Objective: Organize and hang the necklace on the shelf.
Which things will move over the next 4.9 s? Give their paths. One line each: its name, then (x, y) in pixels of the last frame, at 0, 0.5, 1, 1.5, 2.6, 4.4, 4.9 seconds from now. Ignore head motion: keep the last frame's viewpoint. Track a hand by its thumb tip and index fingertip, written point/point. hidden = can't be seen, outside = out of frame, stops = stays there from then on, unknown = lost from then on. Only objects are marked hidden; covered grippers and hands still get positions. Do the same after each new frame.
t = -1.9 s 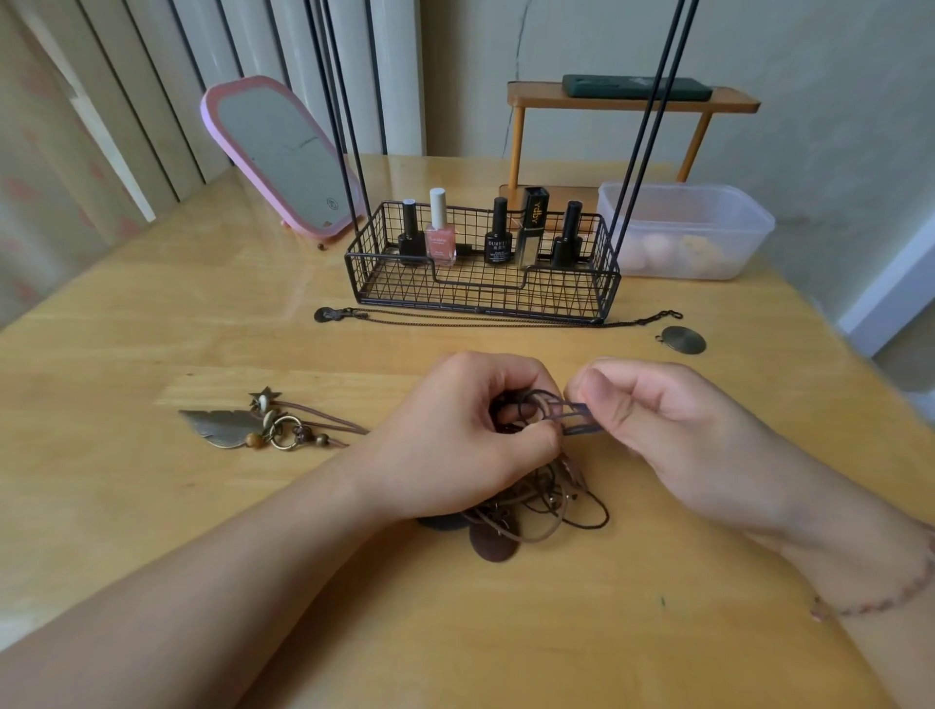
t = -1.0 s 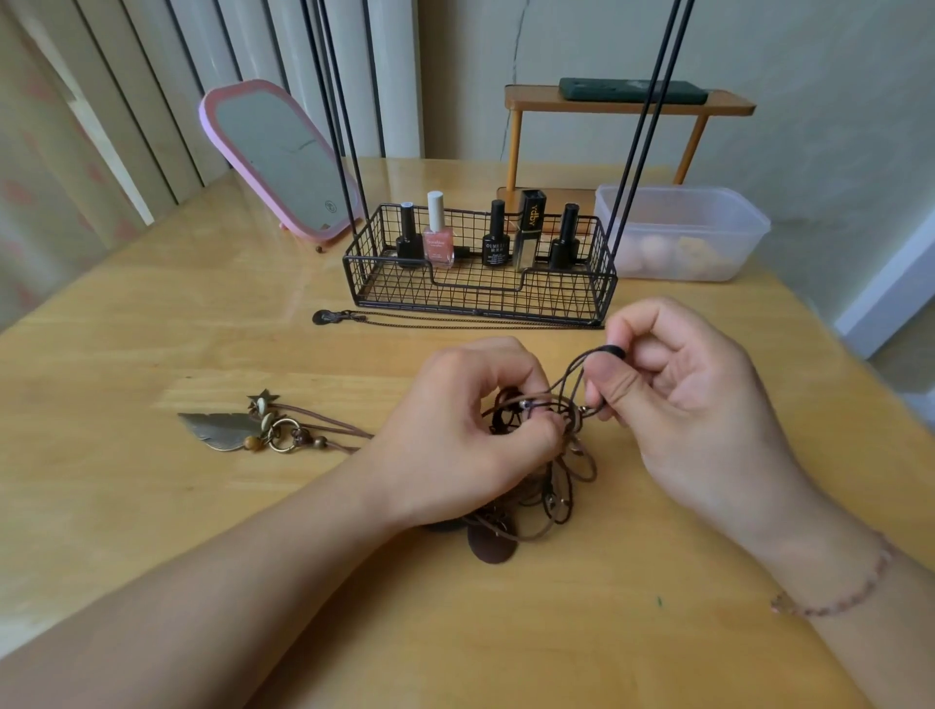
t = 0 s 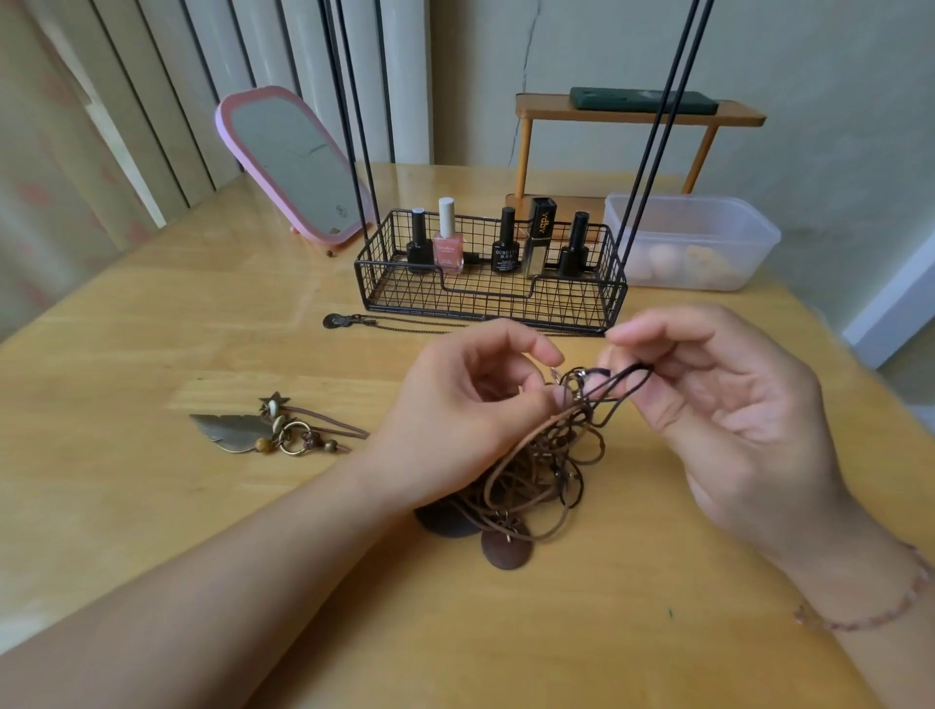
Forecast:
tangled bunch of cord necklaces: (529, 468) (532, 460) (532, 476) (527, 471) (518, 466) (547, 435) hidden
left hand: (573, 397)/(561, 371) (544, 371)/(568, 384) (592, 425)/(579, 410) (562, 384)/(562, 396) (515, 338)/(520, 346) (621, 466)/(606, 353) unknown
right hand: (622, 377)/(614, 335) (638, 379)/(620, 341) (626, 378)/(610, 344) (638, 382)/(619, 344) (580, 397)/(577, 374) (749, 277)/(747, 281) unknown

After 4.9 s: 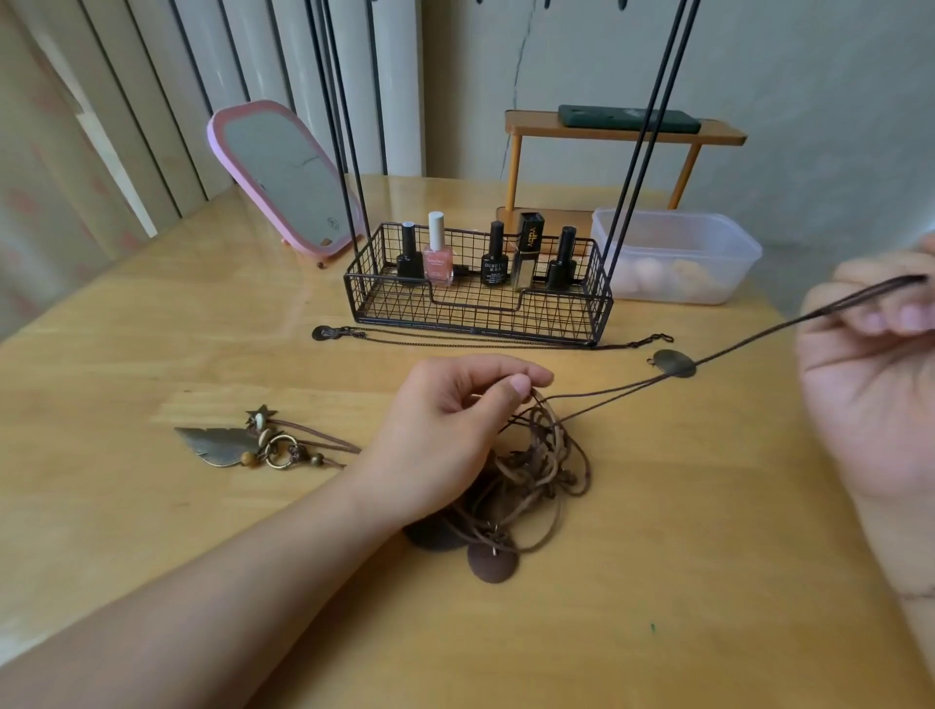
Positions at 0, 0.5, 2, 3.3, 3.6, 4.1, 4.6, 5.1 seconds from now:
tangled bunch of cord necklaces: hidden hidden (538, 464) (496, 421) (511, 428) (527, 469) (514, 464) (517, 440)

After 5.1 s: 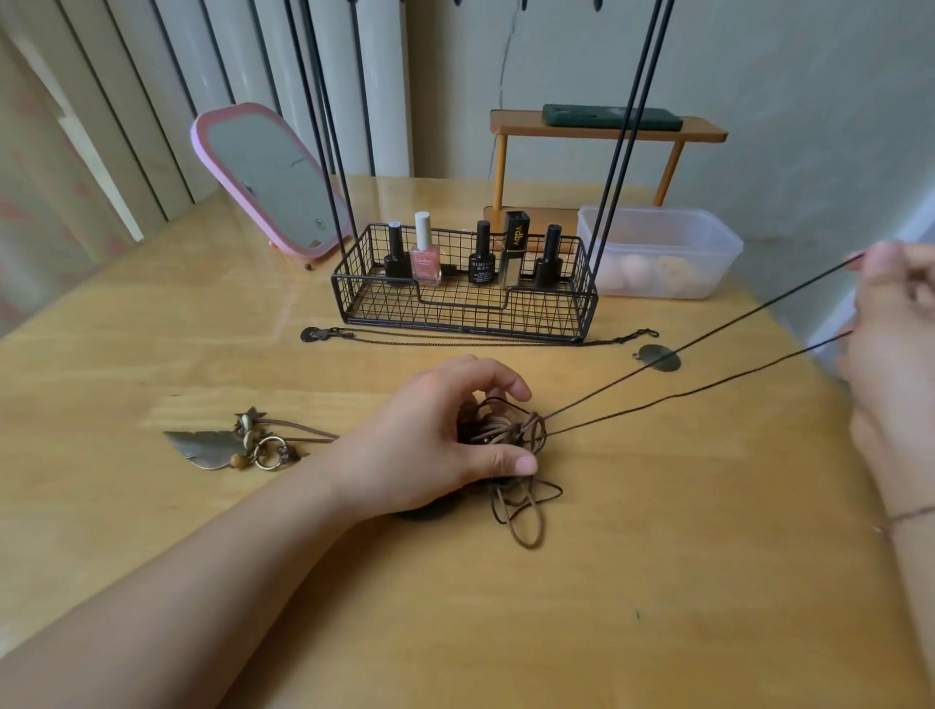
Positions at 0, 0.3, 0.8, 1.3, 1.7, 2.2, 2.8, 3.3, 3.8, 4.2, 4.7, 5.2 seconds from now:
tangled bunch of cord necklaces: (504, 436) (497, 467) (486, 460) (508, 448) (529, 465) (509, 466) (496, 466) (503, 469) (494, 470) (488, 476) (477, 495) (471, 499)
left hand: (540, 466)/(532, 402) (514, 443)/(508, 418) (498, 429)/(506, 397) (484, 414)/(504, 407) (536, 419)/(549, 431) (526, 417)/(572, 396) (508, 409)/(563, 406) (510, 409)/(563, 390) (506, 404)/(562, 421) (512, 407)/(547, 433) (524, 410)/(550, 410) (512, 430)/(541, 408)
right hand: outside/(890, 245) (697, 375)/(706, 383) (547, 433)/(535, 411) (597, 396)/(590, 406) (586, 395)/(572, 395) (585, 398)/(588, 413) (563, 421)/(557, 433) (567, 404)/(561, 402) (573, 392)/(569, 394) (568, 392)/(566, 397) (553, 422)/(560, 434) (542, 458)/(539, 469)

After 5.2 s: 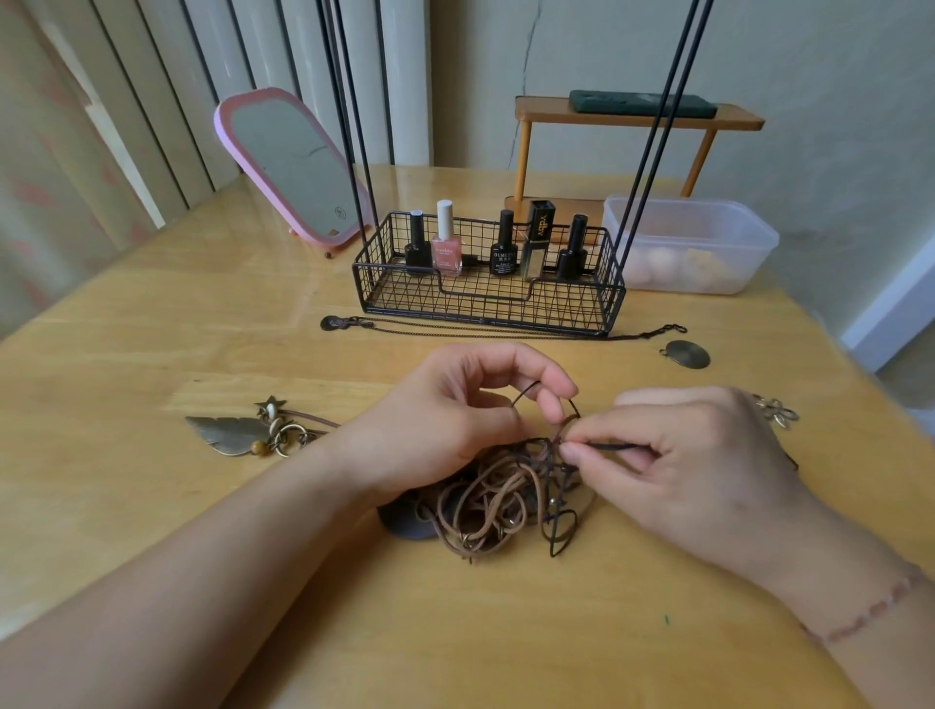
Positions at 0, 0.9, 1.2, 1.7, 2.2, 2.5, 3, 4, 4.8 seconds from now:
tangled bunch of cord necklaces: (494, 494) (511, 468) (505, 474) (503, 465) (492, 462) (490, 441) (504, 464) (544, 501) (539, 484)
left hand: (537, 425)/(568, 403) (535, 367)/(544, 388) (550, 383)/(551, 406) (536, 358)/(532, 390) (537, 357)/(538, 381) (520, 326)/(531, 363) (552, 384)/(542, 408) (569, 462)/(524, 495) (560, 437)/(495, 476)
right hand: (569, 455)/(565, 466) (585, 380)/(577, 386) (584, 382)/(581, 384) (571, 405)/(573, 401) (560, 370)/(548, 401) (558, 396)/(558, 417) (772, 318)/(782, 385) (786, 323)/(717, 298) (774, 319)/(733, 337)

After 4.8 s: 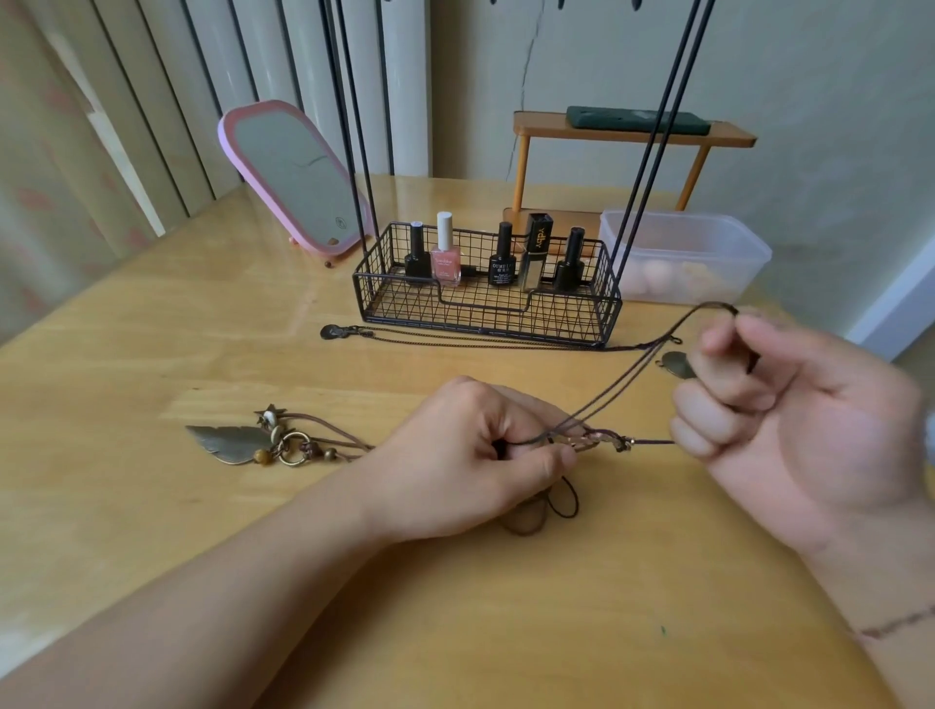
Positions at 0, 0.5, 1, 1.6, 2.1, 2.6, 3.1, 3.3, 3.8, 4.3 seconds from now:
tangled bunch of cord necklaces: (538, 494) (507, 487) (479, 480) (537, 451) (539, 505) (512, 487) (472, 470) (475, 473) (447, 453) (458, 482)
left hand: (558, 447)/(494, 486) (519, 446)/(472, 456) (475, 419)/(453, 433) (631, 486)/(595, 441) (580, 452)/(583, 456) (535, 425)/(550, 404) (503, 391)/(508, 378) (517, 442)/(524, 398) (464, 412)/(470, 395) (499, 431)/(500, 434)
right hand: (766, 334)/(727, 351) (692, 338)/(716, 365) (773, 298)/(799, 353) (762, 321)/(740, 353) (718, 318)/(703, 352) (732, 310)/(749, 355) (757, 344)/(766, 396) (734, 283)/(801, 371) (562, 424)/(563, 427) (501, 446)/(507, 425)

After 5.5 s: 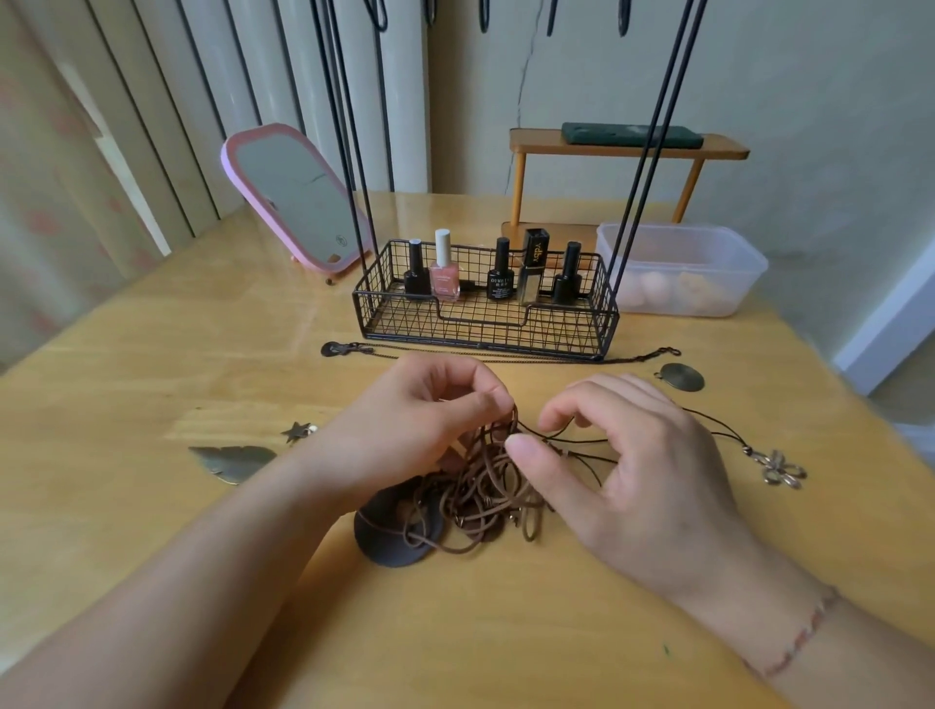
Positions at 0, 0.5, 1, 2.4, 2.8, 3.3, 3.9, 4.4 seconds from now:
tangled bunch of cord necklaces: (467, 490) (476, 494) (488, 483) (420, 432) (456, 500) (476, 516) (501, 492) (505, 492)
left hand: (506, 398)/(510, 423) (522, 402)/(519, 422) (503, 402)/(503, 424) (453, 364)/(444, 375) (451, 435)/(463, 402) (481, 536)/(471, 481) (506, 481)/(521, 461) (487, 448)/(488, 465)
right hand: (517, 436)/(542, 432) (540, 440)/(530, 454) (602, 422)/(592, 449) (830, 310)/(747, 262) (664, 410)/(657, 376) (524, 477)/(478, 451) (553, 444)/(557, 455) (561, 440)/(580, 461)

